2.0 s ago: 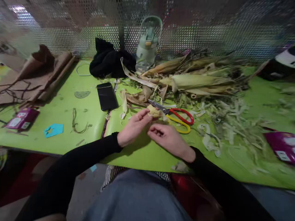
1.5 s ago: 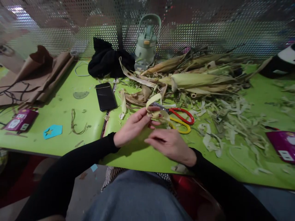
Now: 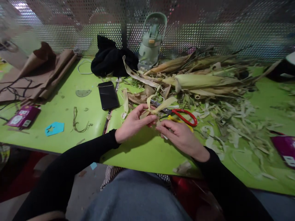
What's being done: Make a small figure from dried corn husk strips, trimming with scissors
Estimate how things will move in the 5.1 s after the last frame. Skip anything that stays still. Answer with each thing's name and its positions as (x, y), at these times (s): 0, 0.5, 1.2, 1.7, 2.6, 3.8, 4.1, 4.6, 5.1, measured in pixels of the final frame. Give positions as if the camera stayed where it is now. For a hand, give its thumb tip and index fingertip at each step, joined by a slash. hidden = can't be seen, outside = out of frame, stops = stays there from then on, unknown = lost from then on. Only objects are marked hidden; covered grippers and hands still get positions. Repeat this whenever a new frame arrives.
knotted corn husk strips: (155, 112) (155, 115) (167, 135) (157, 122) (158, 123) (157, 124) (157, 125) (157, 126) (157, 120)
left hand: (159, 116)/(154, 111) (158, 119)/(158, 114) (172, 141)/(169, 141) (158, 115)/(156, 121) (162, 125)/(159, 124) (159, 126)/(151, 126) (162, 128)/(155, 126) (156, 121)/(154, 127) (162, 127)/(160, 123)
right hand: (154, 127)/(160, 134) (158, 133)/(165, 139) (169, 114)/(164, 120) (162, 121)/(165, 131) (161, 127)/(165, 135) (160, 126)/(162, 128) (161, 127)/(162, 128) (160, 127)/(161, 129) (161, 122)/(162, 129)

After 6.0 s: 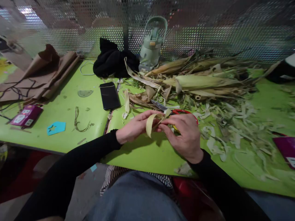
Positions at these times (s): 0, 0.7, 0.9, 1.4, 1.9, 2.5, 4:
knotted corn husk strips: (158, 120) (155, 118) (157, 119) (156, 118) (157, 119) (158, 124) (151, 116)
left hand: (162, 118)/(162, 115) (160, 117)/(161, 112) (161, 118)/(159, 114) (159, 116)/(156, 112) (160, 118)/(158, 116) (161, 119)/(163, 122) (153, 118)/(152, 115)
right hand: (162, 124)/(163, 124) (155, 132)/(150, 130) (154, 137)/(148, 137) (164, 124)/(163, 117) (162, 125)/(160, 125) (173, 115)/(171, 112) (157, 128)/(155, 127)

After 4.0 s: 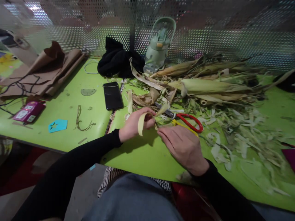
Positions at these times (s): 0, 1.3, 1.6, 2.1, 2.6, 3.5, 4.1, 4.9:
knotted corn husk strips: (154, 118) (159, 132) (160, 133) (160, 132) (159, 130) (159, 130) (162, 133) (162, 132)
left hand: (156, 120)/(155, 117) (158, 142)/(166, 134) (159, 138)/(162, 134) (163, 138)/(159, 136) (159, 134)/(159, 129) (161, 134)/(162, 131) (166, 140)/(164, 140) (159, 133)/(162, 132)
right hand: (160, 131)/(158, 130) (165, 128)/(165, 130) (164, 127)/(165, 129) (163, 128)/(164, 128) (163, 128)/(163, 128) (161, 133)/(161, 129) (163, 129)/(161, 125) (165, 133)/(160, 130)

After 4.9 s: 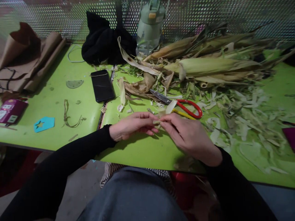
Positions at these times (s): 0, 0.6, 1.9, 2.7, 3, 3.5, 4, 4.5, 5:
knotted corn husk strips: (159, 122) (161, 125) (162, 124) (164, 118) (180, 123) (169, 126) (166, 125) (170, 130) (167, 130)
left hand: (156, 123)/(159, 121) (157, 126)/(160, 121) (162, 123)/(161, 119) (160, 124)/(161, 116) (165, 137)/(167, 126) (169, 126)/(161, 134) (167, 119)/(164, 124) (167, 121)/(168, 132) (167, 128)/(164, 133)
right hand: (162, 123)/(156, 120) (166, 122)/(164, 125) (166, 120)/(163, 119) (163, 115)/(161, 114) (198, 101)/(189, 105) (177, 116)/(160, 108) (188, 109)/(164, 112) (213, 98)/(178, 111) (179, 106)/(169, 118)

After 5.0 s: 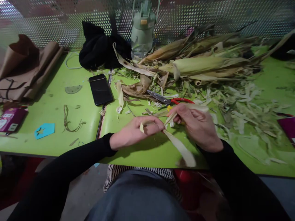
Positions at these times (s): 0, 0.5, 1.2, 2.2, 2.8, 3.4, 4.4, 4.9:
knotted corn husk strips: (165, 128) (162, 125) (157, 127) (163, 127) (166, 134) (162, 125) (160, 116) (158, 116)
left hand: (165, 126)/(162, 131) (165, 132)/(160, 127) (161, 134)/(163, 134) (164, 135)/(160, 135) (173, 147)/(159, 148) (170, 129)/(160, 128) (160, 112)/(156, 119) (158, 114)/(152, 116)
right hand: (174, 104)/(166, 117) (162, 129)/(174, 138) (158, 122)/(157, 119) (161, 115)/(159, 120) (159, 120)/(161, 125) (162, 117)/(168, 115) (162, 114)/(162, 123) (160, 118)/(161, 121)

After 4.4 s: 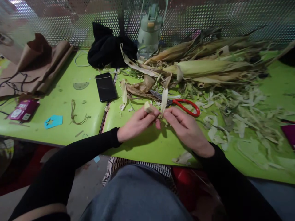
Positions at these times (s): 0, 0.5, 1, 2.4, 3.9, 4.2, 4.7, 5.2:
knotted corn husk strips: (161, 114) (159, 114) (166, 107) (166, 117) (162, 111) (160, 112) (164, 112) (157, 108)
left hand: (161, 110)/(157, 117) (159, 112)/(154, 114) (157, 110)/(158, 109) unknown
right hand: (163, 113)/(162, 121) (161, 116)/(162, 119) (165, 111)/(158, 112) (170, 109)/(169, 113) (164, 113)/(164, 117) (162, 115)/(164, 121) (164, 109)/(166, 115) (166, 112)/(169, 114)

